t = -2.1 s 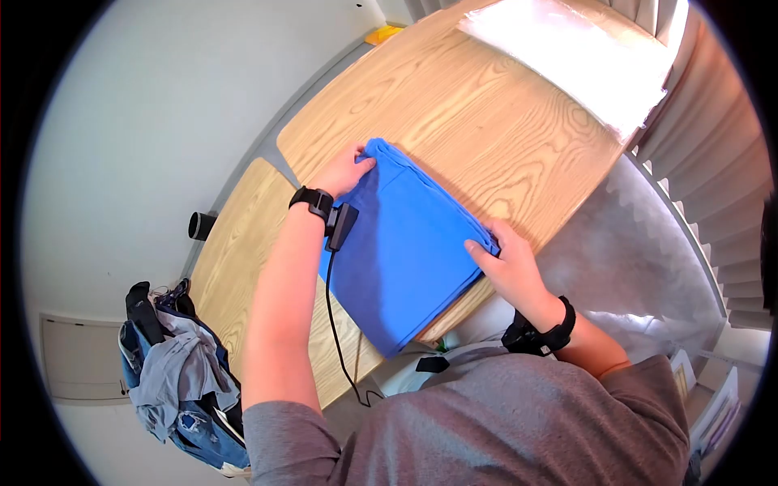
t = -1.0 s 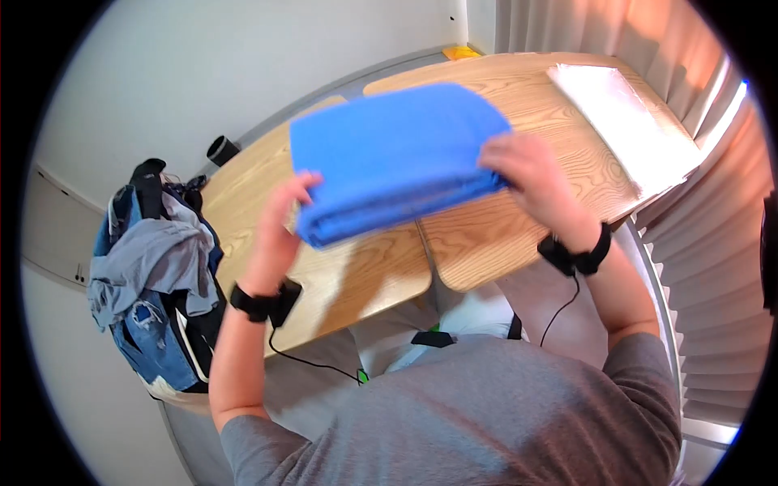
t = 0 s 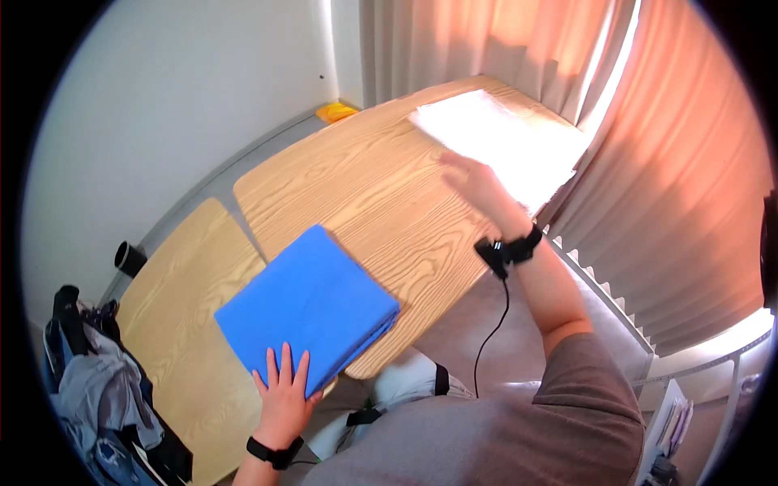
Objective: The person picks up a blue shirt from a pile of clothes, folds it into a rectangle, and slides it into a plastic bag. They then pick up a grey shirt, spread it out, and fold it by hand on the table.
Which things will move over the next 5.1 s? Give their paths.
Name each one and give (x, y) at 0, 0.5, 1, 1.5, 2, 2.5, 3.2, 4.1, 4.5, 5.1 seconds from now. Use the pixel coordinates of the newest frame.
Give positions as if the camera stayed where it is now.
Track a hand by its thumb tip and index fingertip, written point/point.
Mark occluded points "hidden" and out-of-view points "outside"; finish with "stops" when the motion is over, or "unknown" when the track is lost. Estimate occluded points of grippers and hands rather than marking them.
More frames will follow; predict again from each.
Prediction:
folded blue shirt: (308, 309) (308, 309) (308, 309) (308, 309) (308, 309) (308, 309) (308, 309) (238, 328) (269, 365) (268, 368)
clear plastic bag: (501, 143) (501, 143) (494, 142) (497, 136) (494, 138) (500, 123) (389, 201) (398, 220) stops
left hand: (320, 394)/(305, 354) (319, 397)/(302, 354) (309, 402)/(302, 356) (312, 402)/(303, 357) (318, 396)/(301, 356) (318, 396)/(301, 356) (277, 405)/(254, 375) (187, 387)/(173, 366) (211, 420)/(204, 407) (227, 419)/(229, 415)
right hand: (444, 179)/(444, 159) (475, 105)/(480, 98) (449, 132)/(465, 125) (475, 141)/(486, 145) (484, 142)/(488, 143) (482, 112)/(482, 114) (322, 227)/(326, 223) (290, 312)/(280, 296) (318, 333)/(303, 320) (277, 354)/(281, 355)

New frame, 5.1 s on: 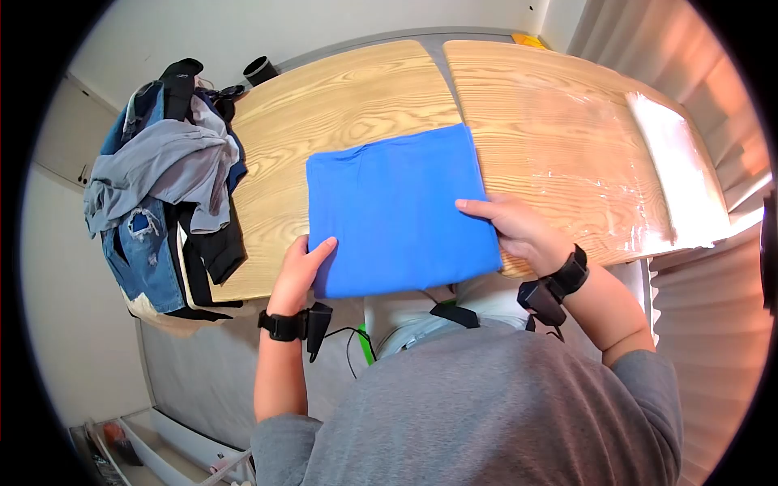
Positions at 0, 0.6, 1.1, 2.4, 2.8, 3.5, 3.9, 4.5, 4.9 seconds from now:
folded blue shirt: (401, 213) (360, 247) (354, 262) (397, 216) (572, 206) (661, 241) (646, 205) (581, 198) (497, 237)
clear plastic bag: (586, 164) (586, 164) (586, 164) (586, 164) (563, 155) (518, 139) (446, 152) (420, 139) (425, 135)
left hand: (332, 237)/(328, 237) (294, 270)/(293, 265) (281, 304)/(290, 292) (438, 263)/(417, 204) (460, 148)/(470, 134) (483, 204)/(473, 155) (447, 247)/(453, 202) (414, 209)/(435, 169) (413, 195)/(439, 139)
right hand: (458, 198)/(449, 204) (466, 246)/(466, 231) (433, 246)/(426, 265) (422, 225)/(406, 225) (624, 247)/(608, 212) (684, 265)/(672, 244) (672, 230)/(660, 209) (599, 254)/(603, 214) (556, 278)/(541, 250)

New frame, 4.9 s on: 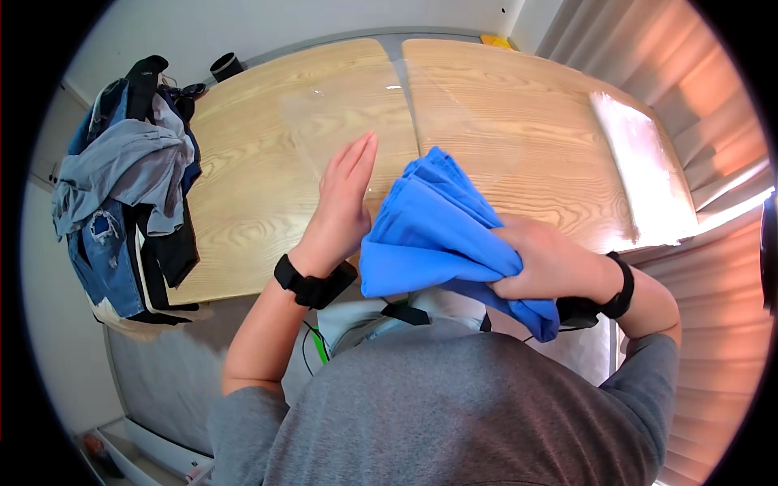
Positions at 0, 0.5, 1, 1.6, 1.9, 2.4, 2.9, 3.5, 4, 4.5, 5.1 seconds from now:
folded blue shirt: (444, 237) (462, 200) (461, 186) (430, 153) (454, 134) (460, 123) (400, 152) (389, 167) (397, 169) (380, 147) (373, 146)
clear plastic bag: (371, 134) (348, 129) (361, 124) (381, 120) (438, 83) (449, 93) (388, 155) (385, 165) (397, 167) (384, 154) (383, 164)
left hand: (352, 196)/(378, 138) (357, 198)/(368, 126) (410, 210)/(432, 142) (440, 219)/(496, 171) (422, 231)/(491, 206) (379, 223)/(392, 200) (357, 253)/(343, 229) (337, 252)/(321, 223) (340, 262)/(325, 235) (358, 273)/(354, 255) (411, 284)/(404, 257)
right hand: (498, 279)/(483, 251) (500, 219)/(491, 202) (489, 197)/(482, 188) (466, 169)/(454, 161) (489, 157)/(473, 123) (490, 132)/(475, 120) (410, 116)/(422, 134) (439, 155)/(448, 126) (368, 225)/(344, 198) (368, 194)/(336, 180) (361, 154)/(376, 116)

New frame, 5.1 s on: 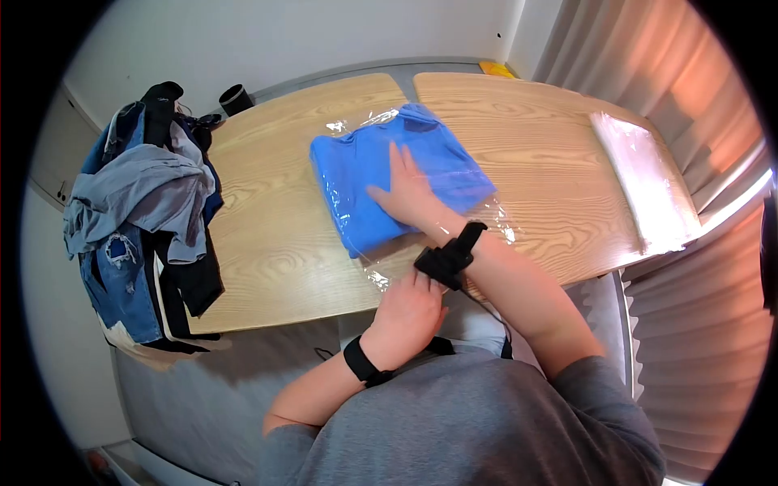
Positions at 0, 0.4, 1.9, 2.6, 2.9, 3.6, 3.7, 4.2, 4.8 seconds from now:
folded blue shirt: (399, 180) (395, 182) (398, 181) (382, 168) stops
clear plastic bag: (407, 197) (403, 200) (406, 201) (388, 188) (379, 192) (374, 188) (373, 188) (374, 186) (376, 201)
left hand: (443, 309)/(435, 284) (434, 312)/(422, 276) (429, 312)/(421, 277) (390, 281)/(367, 276) (363, 281)/(349, 290) (355, 281)/(347, 289) (355, 282)/(348, 288) (363, 276)/(339, 289) (351, 273)/(333, 286)
right hand: (388, 188)/(400, 151) (398, 152)/(407, 123) (408, 228)/(375, 207) (340, 204)/(344, 165) (317, 179)/(315, 147) (310, 166)/(318, 133) (318, 167)/(333, 130) (344, 214)/(350, 181) (394, 205)/(407, 170)

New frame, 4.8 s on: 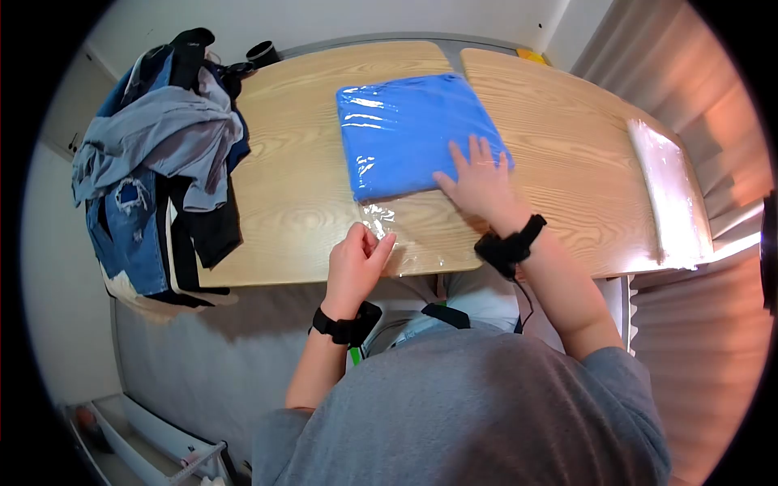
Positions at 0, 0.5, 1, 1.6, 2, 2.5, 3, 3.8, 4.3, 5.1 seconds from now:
folded blue shirt: (419, 136) (419, 136) (420, 136) (429, 173) (433, 153) (433, 161) (420, 169) (412, 52) (415, 185) (423, 197)
clear plastic bag: (428, 164) (430, 169) (439, 162) (449, 200) (450, 179) (452, 110) (441, 140) (425, 37) (420, 208) (426, 202)
left hand: (388, 235)/(367, 246) (360, 232)/(363, 240) (373, 194)/(355, 213) (353, 267)/(356, 231) (349, 195)/(365, 178) (298, 25)/(326, 38) (278, 76)/(306, 75) (250, 34)/(275, 31) (339, 271)/(343, 259) (334, 243)/(343, 260)
right hand: (438, 172)/(455, 139) (488, 241)/(480, 237) (518, 181)/(521, 199) (542, 229)/(535, 214) (555, 175)/(547, 171) (601, 45)/(575, 43) (548, 87)/(526, 88) (570, 35)/(543, 31) (513, 243)/(504, 231) (520, 222)/(518, 234)

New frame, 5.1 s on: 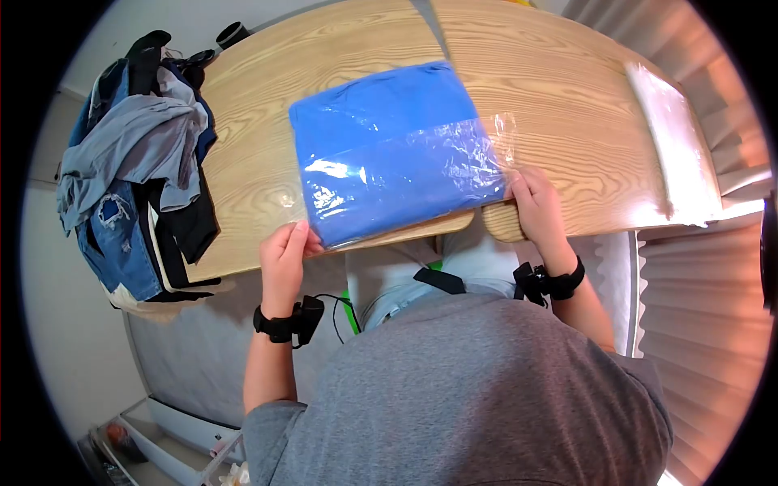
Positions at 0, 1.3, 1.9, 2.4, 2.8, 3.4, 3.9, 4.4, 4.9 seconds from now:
folded blue shirt: (397, 156) (386, 141) (386, 141) (386, 141) (386, 141) (386, 141) (385, 139) (362, 137) (313, 99)
clear plastic bag: (400, 162) (388, 145) (388, 145) (388, 145) (388, 145) (388, 145) (387, 142) (362, 137) (313, 99)
left hand: (300, 220)/(314, 237) (378, 200)/(371, 150) unknown
right hand: (508, 175)/(507, 189) (405, 184)/(399, 146) (408, 181)/(399, 143) (403, 159)/(399, 110) (402, 156)/(402, 111) (444, 173)/(435, 138) (470, 176)/(455, 149) (493, 159)/(469, 102) (416, 65)/(412, 51)

